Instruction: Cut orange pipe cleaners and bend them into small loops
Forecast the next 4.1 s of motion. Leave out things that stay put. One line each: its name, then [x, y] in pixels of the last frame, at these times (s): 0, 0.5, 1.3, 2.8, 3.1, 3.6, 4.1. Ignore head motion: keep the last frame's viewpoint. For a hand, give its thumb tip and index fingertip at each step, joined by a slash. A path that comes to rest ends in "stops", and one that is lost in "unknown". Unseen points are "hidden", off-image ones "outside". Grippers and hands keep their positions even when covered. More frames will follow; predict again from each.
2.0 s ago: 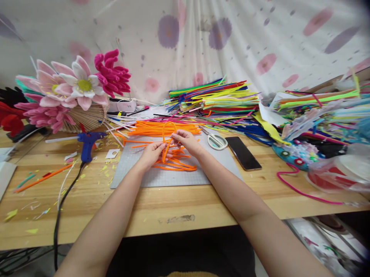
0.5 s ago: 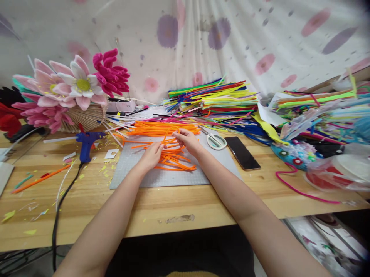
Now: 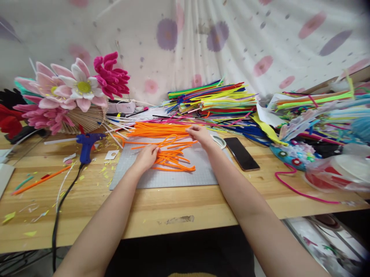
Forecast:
white-handled scissors: [216, 141] [213, 141] [197, 122] [180, 136] [182, 133] [210, 133] [212, 138]
orange pipe cleaner: [166, 141] [158, 140] [156, 137] [167, 138] [165, 139] hidden hidden
left hand: [158, 149]/[160, 153] [150, 145]/[153, 149] [148, 145]/[151, 148] [159, 146]/[162, 151] [157, 146]/[160, 151] [161, 149]/[160, 148] [149, 146]/[149, 147]
right hand: [186, 130]/[189, 133] [211, 143]/[213, 143] [200, 116]/[188, 125] [188, 126]/[175, 135] [187, 123]/[178, 135] [206, 135]/[210, 136] [211, 140]/[214, 139]

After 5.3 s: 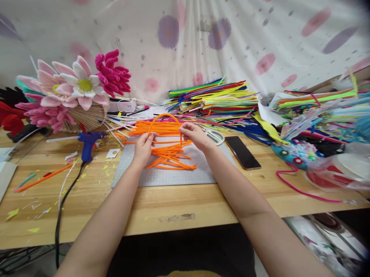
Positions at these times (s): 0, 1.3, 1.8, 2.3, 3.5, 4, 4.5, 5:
white-handled scissors: [213, 136] [213, 136] [213, 136] hidden [218, 119] [172, 144] [175, 139] [176, 138]
orange pipe cleaner: [165, 115] [171, 135] [171, 135] [158, 134] [155, 137] [152, 136] [163, 136] [165, 136]
right hand: [179, 128]/[181, 131] [169, 144]/[170, 145] [169, 141]/[170, 142] [191, 130]/[193, 129] [212, 120]/[218, 120] [178, 128]/[168, 147] [183, 126]/[168, 144] [186, 125]/[171, 140]

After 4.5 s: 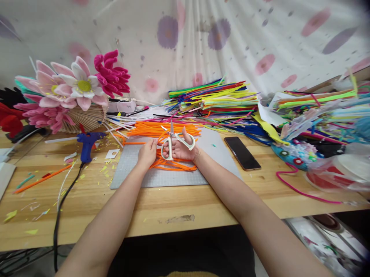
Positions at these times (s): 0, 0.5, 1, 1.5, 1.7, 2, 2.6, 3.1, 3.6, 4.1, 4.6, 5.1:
white-handled scissors: [175, 140] [176, 139] [178, 139] [206, 131] [208, 133] [209, 132] [213, 135] [213, 135] [213, 135] [213, 135] [213, 135] [209, 133]
orange pipe cleaner: [140, 144] [140, 144] [140, 144] [140, 144] [140, 144] [145, 137] [167, 136] [164, 116] [165, 133] [165, 133] [152, 131] [151, 133]
left hand: [157, 140]/[160, 145] [158, 141]/[162, 146] [156, 140]/[159, 146] [155, 142]/[156, 142] [149, 144]/[149, 142] [142, 137]/[143, 137] [151, 137]/[151, 137] [155, 136]/[157, 138] [165, 142]/[167, 141] [166, 143]/[167, 145] [148, 140]/[151, 145] [144, 142]/[147, 142]
right hand: [182, 127]/[167, 145] [185, 126]/[170, 140] [181, 126]/[173, 144] [202, 132]/[206, 133] [207, 137]/[212, 134] [210, 135]/[214, 130] [184, 132]/[183, 132] [175, 133]/[174, 137] [165, 139]/[168, 142] [164, 140]/[167, 142] [185, 129]/[186, 129] [212, 136]/[214, 134]

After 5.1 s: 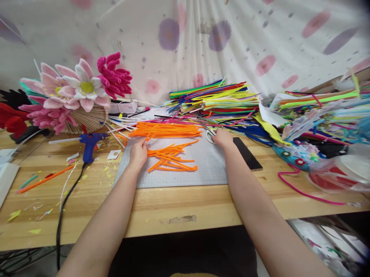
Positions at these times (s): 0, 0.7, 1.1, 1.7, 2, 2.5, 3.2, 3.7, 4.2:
white-handled scissors: [210, 133] [194, 127] [174, 138] [177, 134] [177, 133] [179, 132] [184, 127] [209, 131] [209, 129]
orange pipe cleaner: [152, 134] [152, 136] [154, 132] [165, 136] [165, 136] [167, 136] [164, 135] hidden hidden
pile of short orange pipe cleaner pieces: [171, 158] [171, 158] [171, 158] [171, 158] [171, 158] [171, 158] [171, 158] [176, 155] [163, 147]
left hand: [145, 143]/[148, 143] [148, 143]/[152, 143] [149, 143]/[154, 146] [159, 147]/[163, 145] [160, 147]/[164, 145] [161, 146]/[165, 145] [155, 144]/[160, 143] [176, 166]/[176, 151] [158, 149]/[163, 147]
right hand: [213, 137]/[215, 134] [195, 127]/[192, 131] [182, 129]/[168, 144] [188, 126]/[170, 138] [189, 125]/[173, 137] [192, 125]/[175, 134] [186, 123]/[181, 133] [204, 136]/[207, 135] [206, 137]/[207, 135]

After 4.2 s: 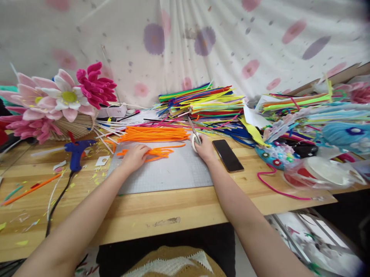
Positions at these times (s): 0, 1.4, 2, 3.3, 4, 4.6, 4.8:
white-handled scissors: [195, 135] [198, 138] [200, 142] [202, 145] stops
small bunch of long orange pipe cleaners: hidden [156, 131] [157, 121] [157, 122] [154, 130] [165, 132] [164, 132]
left hand: [147, 154]/[152, 152] [157, 135]/[159, 134] [152, 125]/[151, 126] [156, 136]/[160, 137] [165, 147]/[165, 149] [168, 140]/[169, 140] [166, 140]/[168, 139]
right hand: [194, 141]/[195, 139] [198, 142]/[199, 142] [201, 140]/[203, 134] [161, 123]/[155, 125] [154, 134]/[150, 136] [167, 135]/[164, 134] [165, 135]/[163, 134]

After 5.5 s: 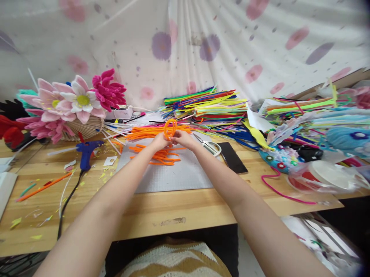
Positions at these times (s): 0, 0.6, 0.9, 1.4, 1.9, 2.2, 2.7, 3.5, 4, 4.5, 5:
white-handled scissors: [209, 147] [209, 147] [209, 147] [209, 147] [209, 147] [209, 147] [209, 147] [208, 145] [194, 136] [173, 135] [169, 135]
small bunch of long orange pipe cleaners: [170, 129] [166, 128] [171, 126] [171, 125] [174, 134] [171, 142] [163, 142] [153, 137] [157, 137] stops
left hand: [175, 143]/[175, 139] [172, 148]/[174, 143] [173, 144]/[173, 141] [171, 143]/[171, 144] [170, 149]/[169, 154] [166, 154]/[164, 157] [156, 153]/[154, 156] [149, 150]/[147, 153] [153, 150]/[152, 152] [157, 151]/[154, 154] [160, 153]/[154, 158]
right hand: [171, 139]/[170, 138] [162, 138]/[167, 139] [163, 136]/[169, 138] [166, 136]/[168, 137] [167, 140]/[173, 142] [174, 132]/[179, 135] [185, 130]/[188, 135] [206, 146]/[211, 146] [194, 128]/[188, 139] [177, 127]/[164, 141] [176, 126]/[164, 140]

